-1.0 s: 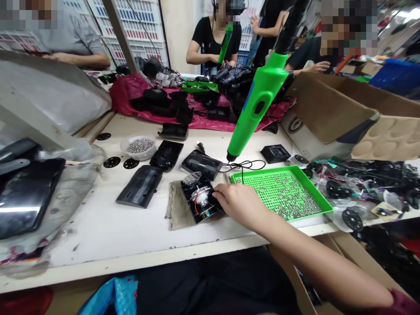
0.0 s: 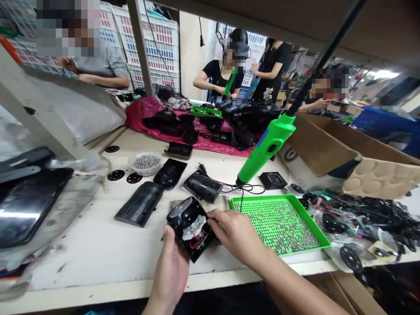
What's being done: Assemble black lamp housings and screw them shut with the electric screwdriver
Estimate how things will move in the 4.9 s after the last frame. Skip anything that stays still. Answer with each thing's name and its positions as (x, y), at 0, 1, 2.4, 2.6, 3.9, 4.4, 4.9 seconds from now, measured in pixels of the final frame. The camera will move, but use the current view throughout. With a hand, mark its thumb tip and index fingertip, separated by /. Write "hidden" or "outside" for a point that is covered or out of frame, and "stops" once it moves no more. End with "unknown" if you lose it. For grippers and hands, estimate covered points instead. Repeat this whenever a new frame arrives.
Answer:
black lamp housing half with wiring: (191, 227) (191, 227) (179, 227) (172, 230) (172, 239) (170, 237) (175, 234)
black lamp cover with bracket: (203, 186) (203, 186) (204, 190) (189, 219) (187, 224) stops
left hand: (166, 220)/(183, 208) (169, 216)/(183, 208) (151, 227)/(174, 209) (150, 230)/(176, 210) (160, 224)/(180, 207) (193, 224)/(178, 205) (195, 223)/(176, 206)
right hand: (211, 220)/(208, 219) (210, 219)/(208, 220) (207, 216)/(215, 180) (202, 249)/(207, 206) (196, 252)/(201, 212) (198, 252)/(201, 212) (200, 258)/(202, 219)

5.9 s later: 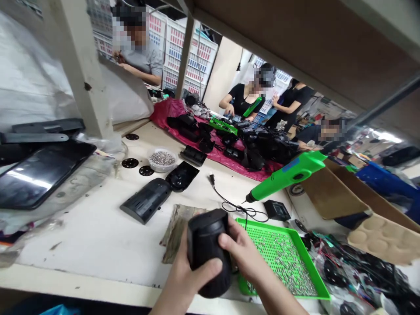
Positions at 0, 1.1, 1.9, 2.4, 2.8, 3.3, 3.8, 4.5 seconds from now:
black lamp housing half with wiring: (205, 256) (205, 260) (189, 252) (193, 229) (209, 231) (211, 240) (191, 236) (198, 241)
black lamp cover with bracket: (210, 251) (208, 253) (193, 245) (196, 223) (210, 225) (212, 236) (192, 232) (198, 237)
green electric screwdriver: (287, 176) (287, 176) (287, 176) (287, 176) (287, 176) (287, 176) (287, 176) (297, 190)
left hand: (218, 257)/(199, 221) (202, 266)/(191, 227) (181, 261)/(189, 222) (173, 239)/(188, 220) (193, 227)/(213, 219) (199, 243)/(194, 223) (198, 235)/(185, 219) (206, 238)/(191, 220)
right hand: (220, 239)/(209, 217) (225, 247)/(211, 217) (215, 301)/(217, 232) (228, 276)/(222, 225) (232, 257)/(225, 251) (245, 234)/(240, 206) (304, 206)/(292, 185) (322, 204)/(279, 188)

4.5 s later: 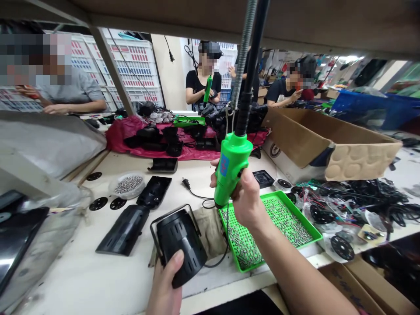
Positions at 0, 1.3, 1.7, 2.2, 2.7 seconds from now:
black lamp housing half with wiring: (179, 249) (188, 249) (189, 247) (188, 250) (182, 244)
black lamp cover with bracket: (179, 245) (188, 246) (189, 244) (188, 247) (182, 240)
green electric screwdriver: (230, 168) (267, 205) (270, 238) (210, 211) (282, 242)
left hand: (179, 246)/(174, 231) (194, 247)/(181, 229) (196, 243)/(180, 226) (194, 245)/(182, 226) (187, 239)/(178, 225)
right hand: (247, 174)/(218, 173) (285, 224)/(225, 196) unknown

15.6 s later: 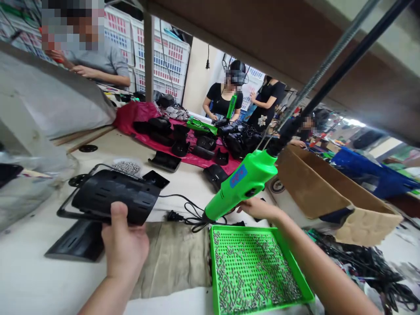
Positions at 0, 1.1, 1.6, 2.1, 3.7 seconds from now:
black lamp housing with bracket: (115, 197) (106, 199) (113, 206) (138, 212) (149, 248)
black power cord: (197, 219) (204, 215) (200, 203) (196, 192) hidden
left hand: (120, 198)/(122, 188) (104, 199)/(118, 187) (118, 211)/(119, 190) (140, 221)/(139, 200) (140, 248)/(146, 236)
right hand: (238, 206)/(223, 201) (227, 205)/(227, 202) unknown

